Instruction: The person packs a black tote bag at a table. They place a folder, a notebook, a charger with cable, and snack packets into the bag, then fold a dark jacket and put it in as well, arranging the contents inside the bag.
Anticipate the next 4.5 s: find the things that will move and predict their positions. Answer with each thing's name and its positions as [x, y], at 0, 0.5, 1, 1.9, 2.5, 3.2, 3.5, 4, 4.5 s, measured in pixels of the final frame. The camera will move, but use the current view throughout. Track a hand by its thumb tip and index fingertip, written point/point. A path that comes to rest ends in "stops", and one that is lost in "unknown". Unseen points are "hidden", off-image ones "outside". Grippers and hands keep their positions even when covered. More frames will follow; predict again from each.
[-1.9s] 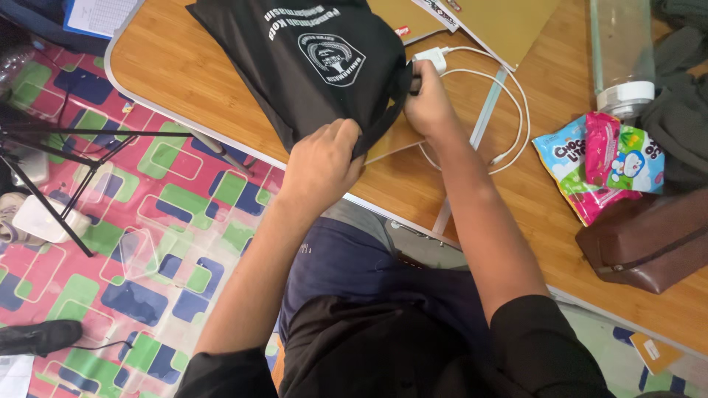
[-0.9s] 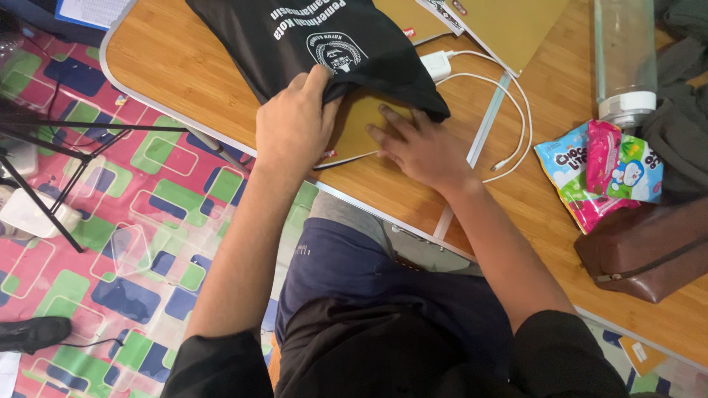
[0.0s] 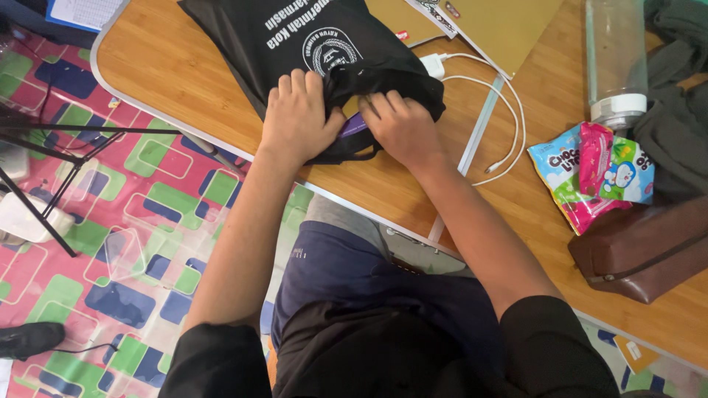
left hand: [337, 110]/[313, 92] [335, 137]/[321, 116] [321, 129]/[317, 115] [314, 117]/[304, 96] [307, 115]/[298, 87] [316, 124]/[305, 90] [314, 121]/[306, 93] [349, 123]/[317, 79] [423, 111]/[422, 48]
right hand: [374, 116]/[367, 101] [373, 107]/[373, 108] [367, 109]/[367, 110] [335, 121]/[335, 115] [351, 111]/[347, 102] [354, 113]/[350, 110] [354, 111]/[352, 112] [364, 142]/[365, 135] [485, 91]/[520, 67]

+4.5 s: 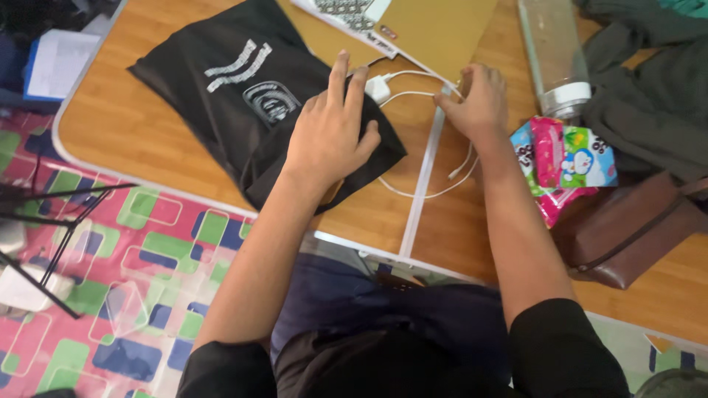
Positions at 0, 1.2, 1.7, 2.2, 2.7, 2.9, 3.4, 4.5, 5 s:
tan notebook: [437, 28] [470, 19] outside [378, 59] [399, 110] [390, 153] [391, 210] [372, 162] [342, 169]
left hand: [372, 130]/[359, 71] [423, 104]/[423, 74] [402, 50]/[372, 32] [363, 106]/[334, 63] [300, 174]/[286, 149] [281, 146]/[267, 148] [302, 106]/[273, 117] [291, 145]/[279, 141] [322, 161]/[303, 162]
right hand: [437, 96]/[465, 69] [489, 58]/[484, 58] [513, 34]/[511, 14] [425, 86]/[443, 54] [445, 120]/[443, 96] [439, 149]/[432, 121] [420, 173]/[404, 157] [394, 126]/[396, 110] [350, 108]/[370, 69]

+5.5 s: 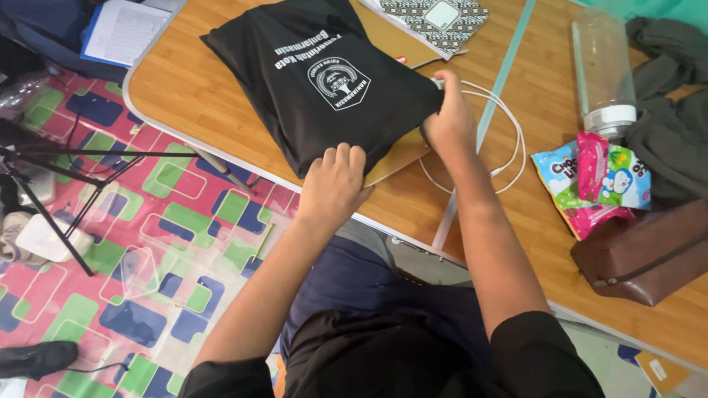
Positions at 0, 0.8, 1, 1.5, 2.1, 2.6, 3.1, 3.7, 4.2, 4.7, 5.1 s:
black tote bag with white logo: [323, 77] [325, 79] [327, 81] [323, 79] [320, 80] [317, 77] [317, 79] [314, 79] [317, 77] [307, 83] [297, 78]
tan notebook: [396, 42] [396, 42] [396, 42] [396, 42] [396, 42] [396, 42] [396, 42] [396, 42] [396, 42] [385, 30] [394, 32]
left hand: [371, 188]/[355, 163] [333, 150]/[336, 147] [339, 157]/[333, 144] [342, 148]/[328, 134] [332, 152]/[325, 127] [318, 148]/[306, 127] [303, 143]/[307, 130] [346, 153]/[344, 104] [377, 173]/[360, 112] [387, 103]/[384, 57] [384, 104]/[377, 60]
right hand: [423, 101]/[436, 76] [380, 147]/[377, 138] [376, 148]/[371, 137] [373, 127]/[373, 123] [368, 131]/[366, 128] [360, 142]/[355, 128] [354, 133]/[353, 131] [368, 137]/[364, 129] [431, 120]/[439, 112] [439, 73]/[441, 50] [447, 75]/[445, 44]

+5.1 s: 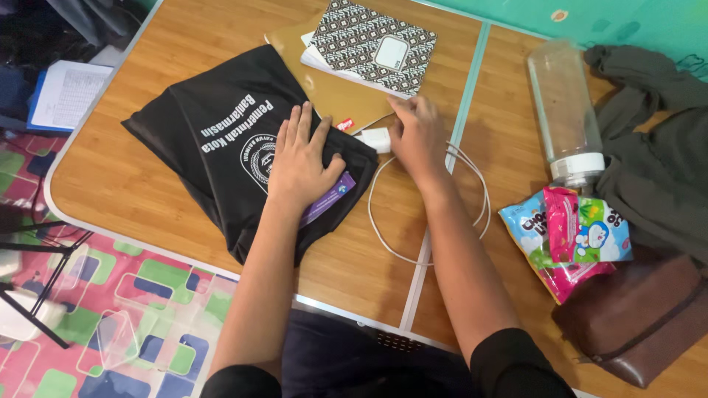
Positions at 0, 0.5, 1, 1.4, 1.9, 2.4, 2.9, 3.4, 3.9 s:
tan notebook: [337, 88] [339, 83] [354, 82] [381, 95] [381, 159] [365, 145] [404, 154] [392, 253] [377, 239]
left hand: [337, 158]/[325, 116] [338, 156]/[329, 117] [336, 156]/[314, 104] [339, 153]/[327, 114] [344, 165]/[351, 143] [354, 210]/[338, 167] [337, 220]/[327, 190] [274, 182]/[262, 153] [298, 204]/[290, 182]
right hand: [398, 121]/[391, 93] [384, 111]/[387, 92] [413, 101]/[417, 90] [449, 102]/[454, 96] [458, 194]/[456, 178] [434, 186]/[440, 167] [472, 189]/[476, 160] [452, 228]/[437, 208] [435, 214]/[422, 197]

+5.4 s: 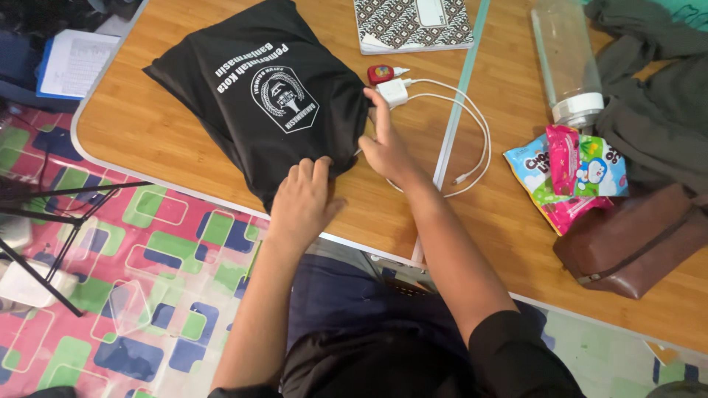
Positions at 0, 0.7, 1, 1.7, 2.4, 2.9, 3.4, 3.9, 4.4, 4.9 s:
black tote bag with white logo: [265, 94] [267, 98] [262, 100] [261, 96] [265, 102] [270, 108] [277, 107] [287, 101] [299, 90] [299, 90]
left hand: [343, 201]/[327, 162] [322, 180]/[319, 165] [325, 184]/[317, 155] [290, 158]/[286, 122] [290, 169]/[226, 126] [298, 169]/[250, 135] [310, 154]/[301, 119] [319, 148]/[318, 107] [417, 103]/[408, 70] [410, 74]/[378, 35]
right hand: [358, 136]/[366, 88] [373, 121]/[373, 116] [372, 121]/[368, 114] [353, 131]/[358, 108] [355, 134]/[342, 95] [366, 125]/[353, 100] [367, 122]/[371, 107] [382, 153]/[386, 107] [474, 95]/[485, 71] [462, 57]/[498, 10]

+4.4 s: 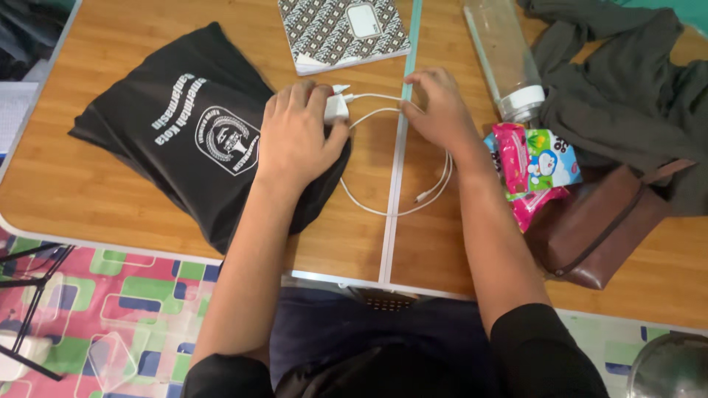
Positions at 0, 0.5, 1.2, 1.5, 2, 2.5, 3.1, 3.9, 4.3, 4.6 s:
batik-patterned notebook: [343, 29] [343, 29] [351, 46] [364, 60] [395, 34] [386, 85] [403, 110] [385, 148] [385, 126] [411, 102]
left hand: [341, 122]/[326, 91] [337, 90]/[300, 56] [339, 90]/[315, 74] [346, 88]/[328, 70] [341, 72]/[312, 52] [341, 110]/[340, 95] [348, 143]/[333, 107] [322, 128]/[335, 100] [355, 135]/[318, 107] [374, 170]/[375, 156]
right hand: [401, 103]/[406, 78] [385, 66]/[409, 17] [395, 55]/[410, 45] [410, 65]/[423, 55] [450, 78]/[461, 64] [450, 123]/[459, 104] [461, 110]/[465, 98] [424, 145]/[425, 114] [433, 127]/[440, 98] [450, 116]/[463, 84]

